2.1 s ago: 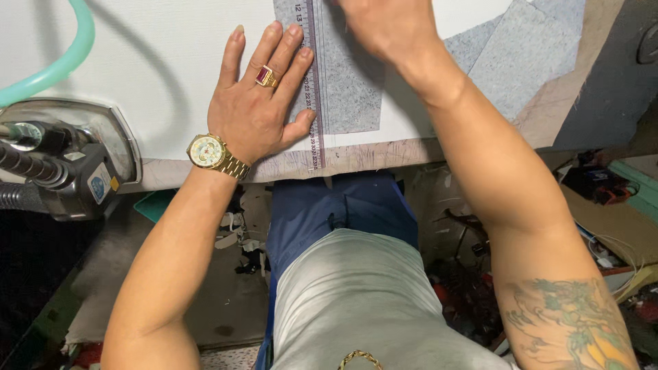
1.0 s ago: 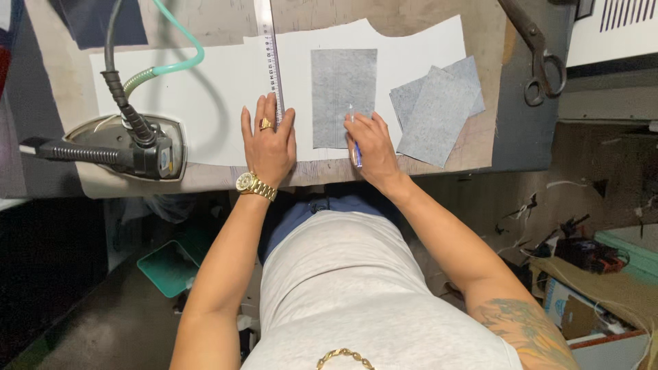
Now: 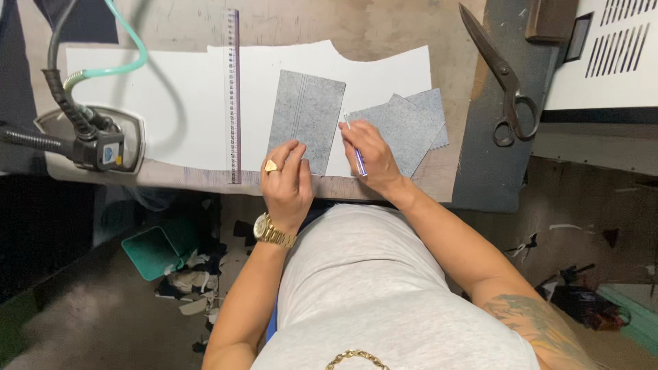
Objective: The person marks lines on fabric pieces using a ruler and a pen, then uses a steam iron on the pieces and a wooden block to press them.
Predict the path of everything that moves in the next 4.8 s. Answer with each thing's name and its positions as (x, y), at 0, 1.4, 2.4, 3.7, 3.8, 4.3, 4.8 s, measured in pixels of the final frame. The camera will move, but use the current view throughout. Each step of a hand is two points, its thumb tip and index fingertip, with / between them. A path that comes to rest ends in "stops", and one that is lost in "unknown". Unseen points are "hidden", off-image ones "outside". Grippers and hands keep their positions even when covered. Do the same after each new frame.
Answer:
blue and clear pen: (355, 147) (351, 154) (307, 153) (450, 140) (452, 139) (412, 148) (318, 146)
grey fabric rectangle: (305, 123) (300, 135) (379, 56) stops
grey fabric rectangle: (403, 136) (403, 136) (403, 136) (399, 146) (398, 144) (348, 128) (302, 116)
grey fabric rectangle: (422, 117) (422, 117) (422, 117) (435, 113) (436, 111) (418, 131) (414, 131)
left hand: (311, 165)/(310, 149) (300, 145)/(295, 113) (285, 143)/(290, 107) (392, 147)/(383, 128) (388, 152)/(375, 140) (316, 142)/(308, 119) (256, 139)/(238, 129)
right hand: (343, 143)/(338, 132) (338, 146)/(338, 142) (298, 145)/(297, 141) (421, 140)/(444, 133) (422, 139)/(445, 134) (394, 147)/(401, 138) (301, 151)/(306, 136)

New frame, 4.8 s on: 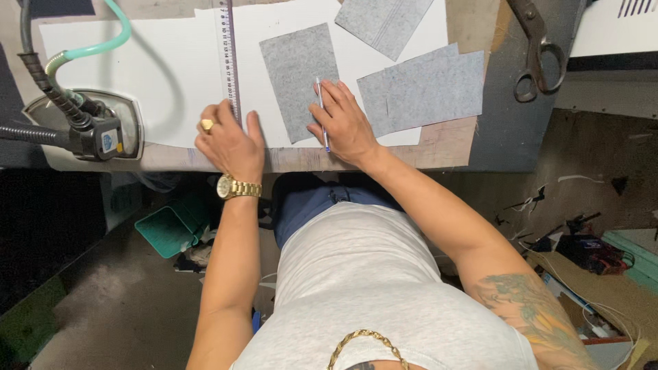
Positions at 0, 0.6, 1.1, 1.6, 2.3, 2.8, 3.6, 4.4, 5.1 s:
clear purple-edged ruler: (230, 62) (259, 90) (286, 89) (241, 87) (236, 95) (287, 95) (289, 90) stops
blue and clear pen: (323, 115) (365, 110) (323, 125) (315, 113) (328, 147) (347, 133) (320, 140) stops
grey fabric rectangle: (303, 82) (288, 84) (288, 84) (291, 87) (298, 86) stops
left hand: (255, 111)/(235, 102) (265, 133)/(260, 130) (294, 143)/(288, 111) (234, 139)/(219, 137) (244, 141)/(233, 133) (297, 129)/(281, 94) (290, 126)/(289, 76) stops
right hand: (305, 122)/(310, 105) (356, 104)/(355, 96) (318, 117)/(314, 117) (309, 107)/(307, 101) (316, 144)/(315, 140) (334, 128)/(337, 126) (291, 149)/(312, 135) stops

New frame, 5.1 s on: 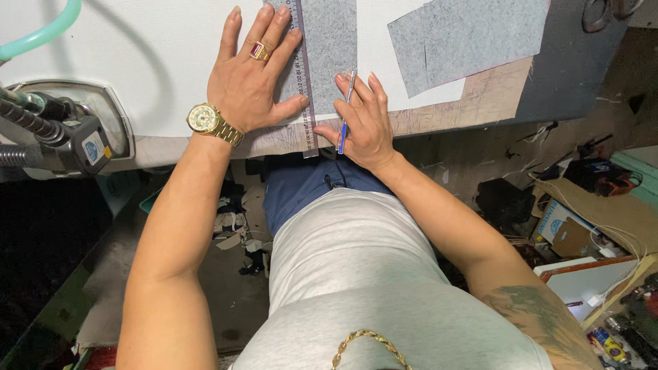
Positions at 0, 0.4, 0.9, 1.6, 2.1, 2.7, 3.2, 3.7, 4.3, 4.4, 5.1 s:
blue and clear pen: (347, 112) (362, 36) (334, 98) (334, 105) (343, 15) (337, 143) (336, 126) (335, 111) stops
right hand: (317, 124)/(336, 107) (342, 36)/(335, 29) (321, 100)/(324, 94) (317, 111)/(325, 103) (327, 12)/(320, 17) (327, 135)/(327, 134) unknown

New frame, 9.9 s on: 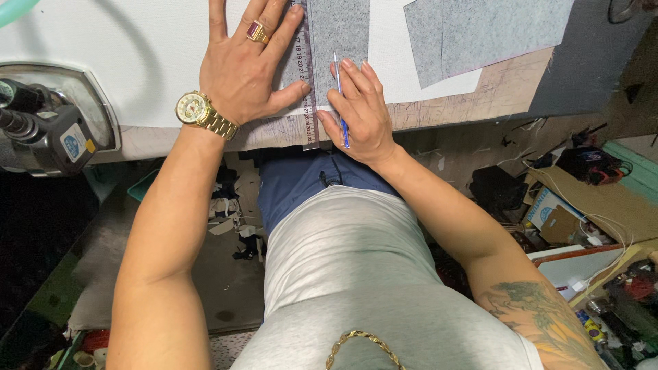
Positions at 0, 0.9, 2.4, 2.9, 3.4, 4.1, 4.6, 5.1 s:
blue and clear pen: (340, 101) (341, 100) (353, 47) (342, 124) (340, 119) (338, 112) stops
right hand: (320, 109)/(329, 96) (320, 109)/(329, 96) (337, 47)/(329, 45) (331, 110)/(329, 107) unknown

